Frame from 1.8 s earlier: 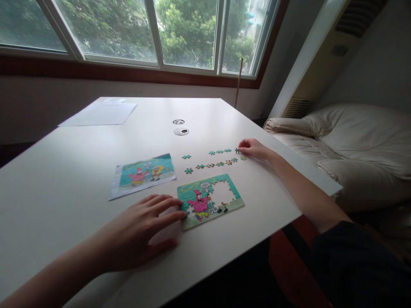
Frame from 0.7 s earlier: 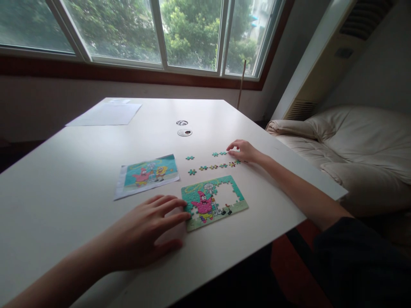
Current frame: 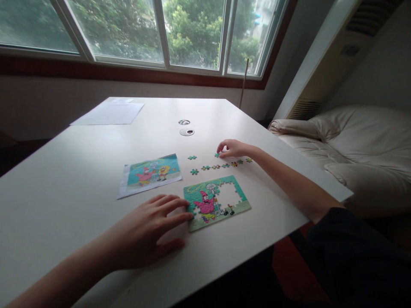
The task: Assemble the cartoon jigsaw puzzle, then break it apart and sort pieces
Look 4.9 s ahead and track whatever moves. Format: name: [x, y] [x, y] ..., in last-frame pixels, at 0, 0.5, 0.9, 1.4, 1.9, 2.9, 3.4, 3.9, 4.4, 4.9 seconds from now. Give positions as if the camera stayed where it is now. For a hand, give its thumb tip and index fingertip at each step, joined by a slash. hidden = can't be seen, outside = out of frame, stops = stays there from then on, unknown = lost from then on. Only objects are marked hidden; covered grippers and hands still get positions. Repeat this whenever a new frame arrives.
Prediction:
teal jigsaw piece: [192, 157] [192, 157] [192, 157] [192, 157] [192, 157] [191, 159] [199, 163] [207, 184] [197, 209] [196, 215]
right hand: [221, 157]/[218, 154] [221, 157]/[220, 153] [221, 158]/[219, 154] [221, 158]/[220, 155] [221, 155]/[219, 154] [194, 161]/[194, 156] [204, 167]/[198, 165] [211, 191]/[202, 186] [200, 216]/[196, 209] [196, 217]/[194, 210]

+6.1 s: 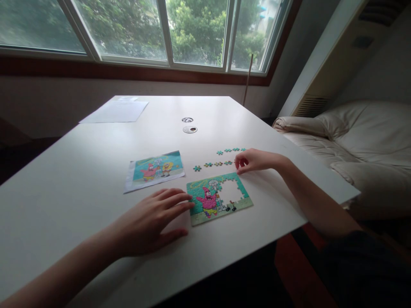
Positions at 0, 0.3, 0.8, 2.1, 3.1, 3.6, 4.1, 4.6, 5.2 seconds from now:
cartoon jigsaw puzzle board: [219, 198] [218, 199] [207, 204] stops
teal and yellow jigsaw piece: [244, 159] [244, 159] [244, 159] [244, 159] [234, 160] [225, 162] [211, 189] [208, 199] [211, 199]
left hand: [184, 230]/[196, 209] [183, 225]/[191, 211] [185, 228]/[197, 211] [189, 228]/[202, 210] [187, 228]/[201, 210] [189, 228]/[202, 210] [188, 228]/[201, 211] [189, 228]/[201, 212] [197, 222]/[209, 202]
right hand: [239, 175]/[240, 171] [238, 178]/[237, 171] [232, 183]/[229, 176] [252, 156]/[250, 157] [234, 164]/[231, 162] [228, 162]/[222, 159] [213, 189]/[212, 186] [209, 198]/[208, 195] [216, 198]/[215, 196]

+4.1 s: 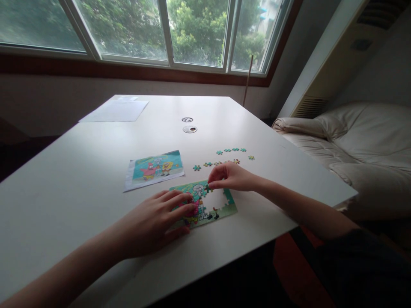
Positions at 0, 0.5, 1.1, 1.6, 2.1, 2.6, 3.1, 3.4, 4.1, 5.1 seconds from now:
teal and yellow jigsaw piece: [208, 188] [205, 198] stops
green and yellow jigsaw piece: [208, 164] [208, 164] [208, 164] [208, 164] [208, 164] [208, 164] [208, 164] [208, 164] [207, 165] [213, 178]
left hand: [185, 227]/[198, 210] [186, 227]/[198, 211] [194, 221]/[206, 201] [195, 221]/[205, 202] [192, 227]/[205, 209] [192, 228]/[204, 210] stops
right hand: [210, 189]/[209, 186] [206, 198]/[205, 195] [213, 198]/[212, 196] [211, 198]/[210, 198] [228, 188]/[223, 178] [228, 190]/[223, 179] [236, 166]/[234, 163] [242, 157]/[241, 157] [210, 167]/[209, 164] [215, 178]/[211, 176]

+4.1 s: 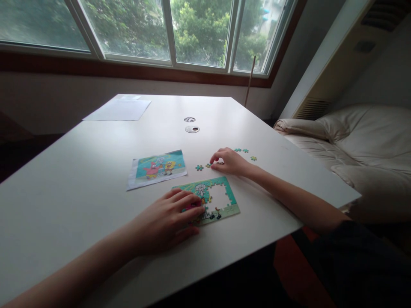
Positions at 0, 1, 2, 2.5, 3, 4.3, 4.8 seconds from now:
green and yellow jigsaw piece: [210, 165] [217, 177] [207, 204] [211, 193] [217, 191] [214, 201] [214, 203]
left hand: [196, 228]/[207, 213] [194, 229]/[207, 212] [192, 231]/[204, 217] [191, 232]/[203, 217] [190, 236]/[207, 215] [198, 234]/[212, 210] [203, 247]/[217, 219]
right hand: [213, 166]/[212, 164] [218, 178]/[214, 176] [208, 207]/[205, 205] [213, 194]/[213, 192] [220, 194]/[220, 194] [216, 206]/[216, 197] [215, 206]/[217, 198]

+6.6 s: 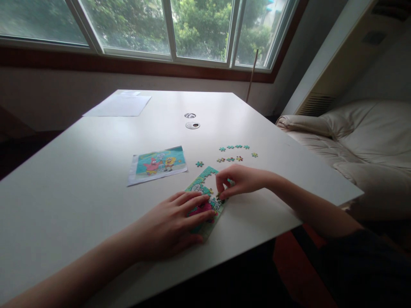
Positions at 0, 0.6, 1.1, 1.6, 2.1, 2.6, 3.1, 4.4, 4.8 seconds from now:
cartoon jigsaw puzzle board: [202, 201] [201, 196] [199, 193] [206, 192] stops
green and yellow jigsaw piece: [219, 198] [239, 172] [242, 169] stops
multicolored jigsaw piece: [231, 159] [231, 159] [231, 159] [231, 159] [231, 159] [231, 159] [232, 160] [208, 194] [211, 194]
left hand: [199, 237]/[216, 215] [193, 231]/[202, 214] [195, 231]/[210, 211] [193, 240]/[211, 215] [191, 238]/[209, 215] [191, 239]/[210, 213] [191, 239]/[210, 213] [191, 235]/[208, 212] [192, 232]/[207, 209]
right hand: [223, 200]/[223, 195] [242, 172]/[246, 173] [245, 163]/[250, 164] [259, 153]/[258, 152] [249, 153]/[248, 152] [234, 162]/[234, 158] [232, 165]/[232, 161] [209, 197]/[207, 193] [225, 170]/[224, 168]

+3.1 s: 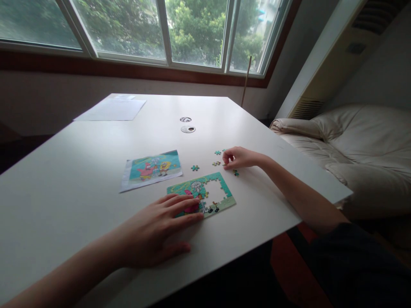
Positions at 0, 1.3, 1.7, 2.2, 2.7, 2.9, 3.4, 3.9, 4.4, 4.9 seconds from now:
green and yellow jigsaw piece: [236, 173] [236, 173] [236, 173] [236, 173] [235, 174] [234, 176] [226, 177] [218, 185] [215, 180] [210, 194]
multicolored jigsaw piece: [226, 164] [202, 200] stops
left hand: [185, 246]/[204, 219] [185, 242]/[202, 218] [186, 239]/[201, 215] [188, 231]/[202, 207] stops
right hand: [226, 169]/[226, 165] [204, 202]/[202, 198] [220, 174]/[218, 172] [241, 173]/[237, 168] [240, 180]/[235, 172] [237, 177]/[238, 173] [230, 179]/[231, 177] [221, 191]/[220, 183] [216, 179]/[218, 181] [210, 193]/[211, 195]

